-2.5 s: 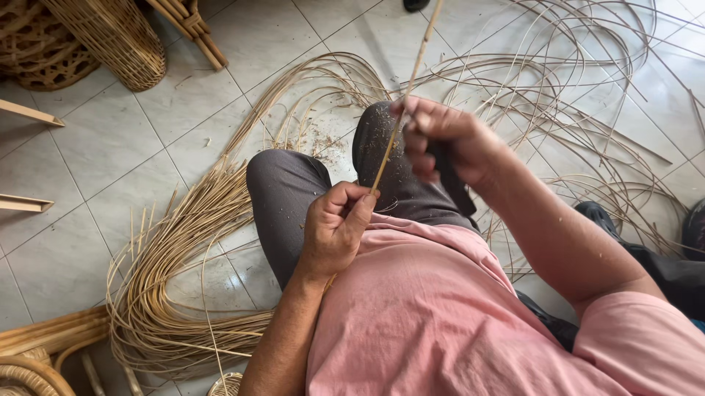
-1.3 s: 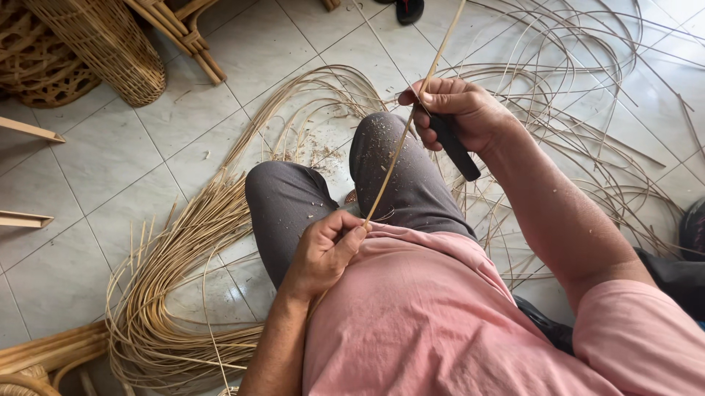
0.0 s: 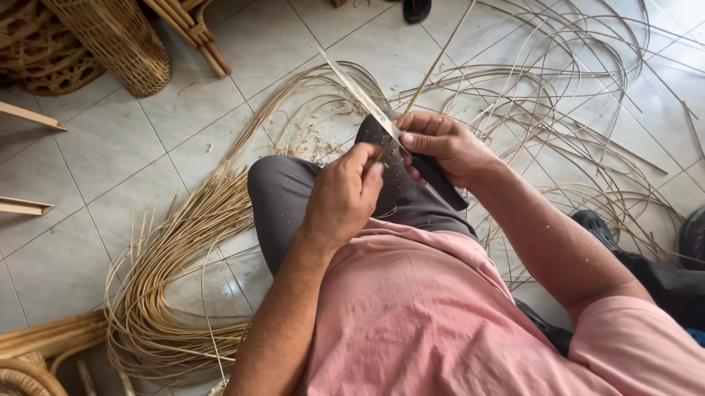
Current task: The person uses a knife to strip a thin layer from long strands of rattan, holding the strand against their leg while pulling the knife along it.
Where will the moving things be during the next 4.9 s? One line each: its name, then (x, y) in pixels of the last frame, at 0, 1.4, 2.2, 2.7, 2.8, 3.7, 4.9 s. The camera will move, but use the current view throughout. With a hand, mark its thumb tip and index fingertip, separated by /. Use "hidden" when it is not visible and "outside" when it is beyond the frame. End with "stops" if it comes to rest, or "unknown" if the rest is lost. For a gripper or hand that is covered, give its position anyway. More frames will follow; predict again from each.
long knife with black handle: (391, 129) (378, 142) (376, 161) (427, 102) (457, 87) (359, 175) (347, 185)
thin rattan strand: (410, 107) (406, 111) (422, 130) (419, 126) (399, 128) (403, 138) (394, 115)
left hand: (377, 163)/(383, 155) (377, 170)/(395, 166) (386, 175)/(388, 201) (358, 179)/(355, 188) (345, 192)/(349, 195) (374, 194)/(372, 212) (348, 188)/(355, 199)
right hand: (403, 138)/(396, 130) (395, 157)/(377, 127) (395, 193)/(375, 158) (434, 134)/(425, 114) (459, 109)/(451, 66) (383, 194)/(359, 159) (363, 201)/(345, 180)

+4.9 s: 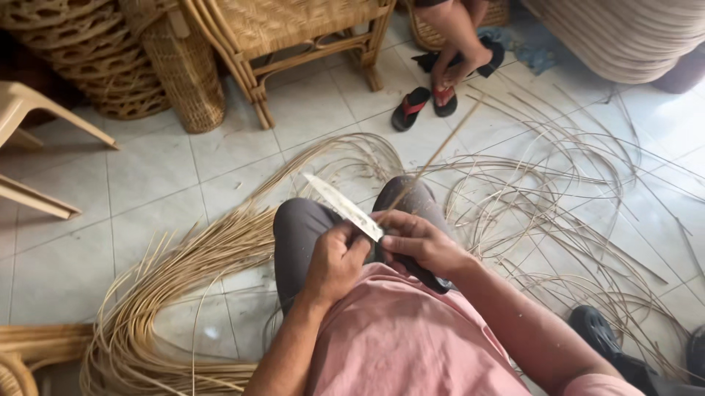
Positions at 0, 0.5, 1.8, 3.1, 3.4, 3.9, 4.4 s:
long knife with black handle: (370, 228) (467, 210) (487, 159) (462, 207) (477, 179) (390, 233) (372, 242)
thin rattan strand: (419, 176) (399, 225) (404, 189) (412, 224) (409, 226) (412, 191) (402, 195)
left hand: (372, 229)/(376, 241) (367, 261)/(369, 266) (346, 257)/(352, 260) (345, 286)/(347, 290) (351, 282)/(353, 286) (367, 244)/(374, 254) (376, 243)/(379, 255)
right hand: (382, 243)/(368, 224) (447, 193)/(437, 177) (487, 175)/(462, 140) (463, 208)/(437, 178) (478, 182)/(459, 160) (404, 246)/(380, 212) (389, 255)/(370, 215)

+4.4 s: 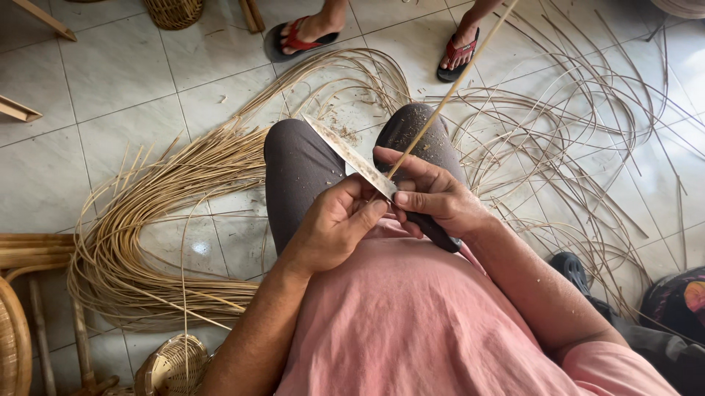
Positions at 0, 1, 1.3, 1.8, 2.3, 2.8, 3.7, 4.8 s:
long knife with black handle: (380, 183) (413, 174) (501, 115) (513, 78) (384, 184) (484, 127) (442, 165) (479, 113)
thin rattan strand: (424, 130) (439, 152) (421, 124) (429, 139) (431, 132) (428, 126) (269, 196) hidden
left hand: (388, 186)/(389, 200) (383, 195)/(385, 202) (357, 187)/(358, 193) (370, 195)/(379, 199) (378, 185)/(394, 192) (370, 189)/(382, 189) (287, 181)/(281, 201) unknown
right hand: (399, 200)/(381, 151) (428, 191)/(409, 167) (501, 129)/(482, 88) (513, 94)/(492, 60) (402, 197)/(379, 159) (478, 112)/(462, 77) (435, 153)/(411, 139) (481, 103)/(456, 103)

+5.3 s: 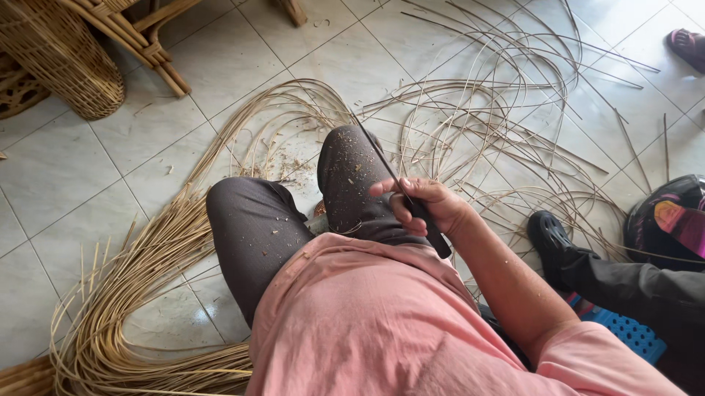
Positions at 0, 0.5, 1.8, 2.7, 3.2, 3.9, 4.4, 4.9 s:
long knife with black handle: (400, 185) (416, 167) (511, 101) hidden hidden hidden (267, 187) (183, 156)
thin rattan strand: hidden hidden hidden (192, 247) (192, 247) (201, 239) (80, 198) (185, 198)
right hand: (404, 180)/(377, 190) (430, 170)/(380, 182) (474, 59)/(472, 62) (468, 186)/(468, 182) (483, 204)/(483, 199) (471, 185)/(472, 178) (253, 195)/(251, 187) (172, 176)/(168, 163)

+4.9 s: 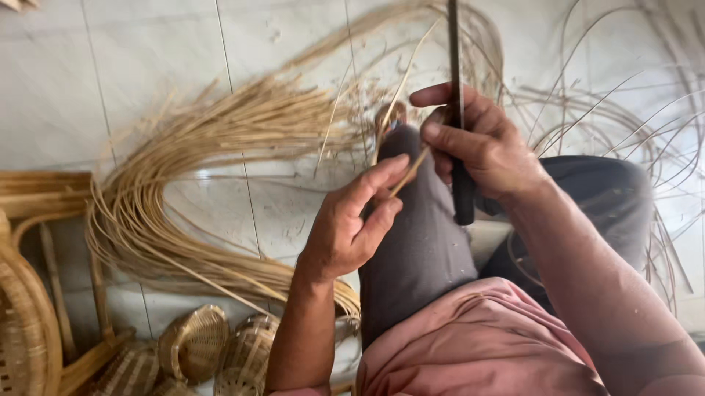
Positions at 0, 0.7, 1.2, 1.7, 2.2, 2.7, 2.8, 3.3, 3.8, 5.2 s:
long knife with black handle: (457, 110) outside outside outside outside outside outside outside outside outside
thin rattan strand: (416, 165) (704, 252) outside outside (660, 276) (657, 290) (660, 314) outside outside outside
left hand: (396, 202)/(403, 162) outside/(686, 325) (580, 351)/(568, 349) (678, 351)/(656, 332) outside outside outside outside outside/(620, 303) (483, 233)/(471, 229)
right hand: (426, 131)/(419, 101) outside outside outside outside outside outside/(702, 253) outside outside outside

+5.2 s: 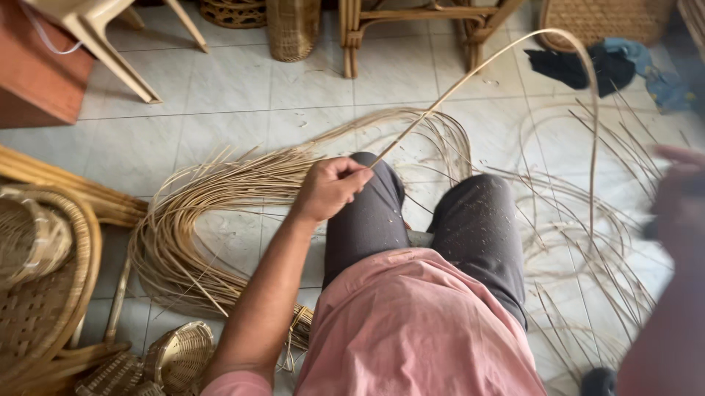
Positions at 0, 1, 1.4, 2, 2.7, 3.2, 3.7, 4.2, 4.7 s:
long knife with black handle: (666, 225) (579, 189) (535, 190) (484, 192) (431, 207) (412, 185) (470, 184) (508, 188) (451, 193)
thin rattan strand: (529, 35) (504, 211) (485, 186) (474, 200) (443, 146) (417, 111) (501, 138) (480, 167) (481, 173)
left hand: (371, 175)/(368, 178) (421, 261)/(408, 271) (448, 215)/(438, 221) (436, 244)/(431, 246) outside outside (424, 232)/(426, 213) (395, 246)/(398, 236) (406, 245)/(407, 241)
right hand: (618, 202)/(615, 158) (609, 160)/(593, 147) unknown

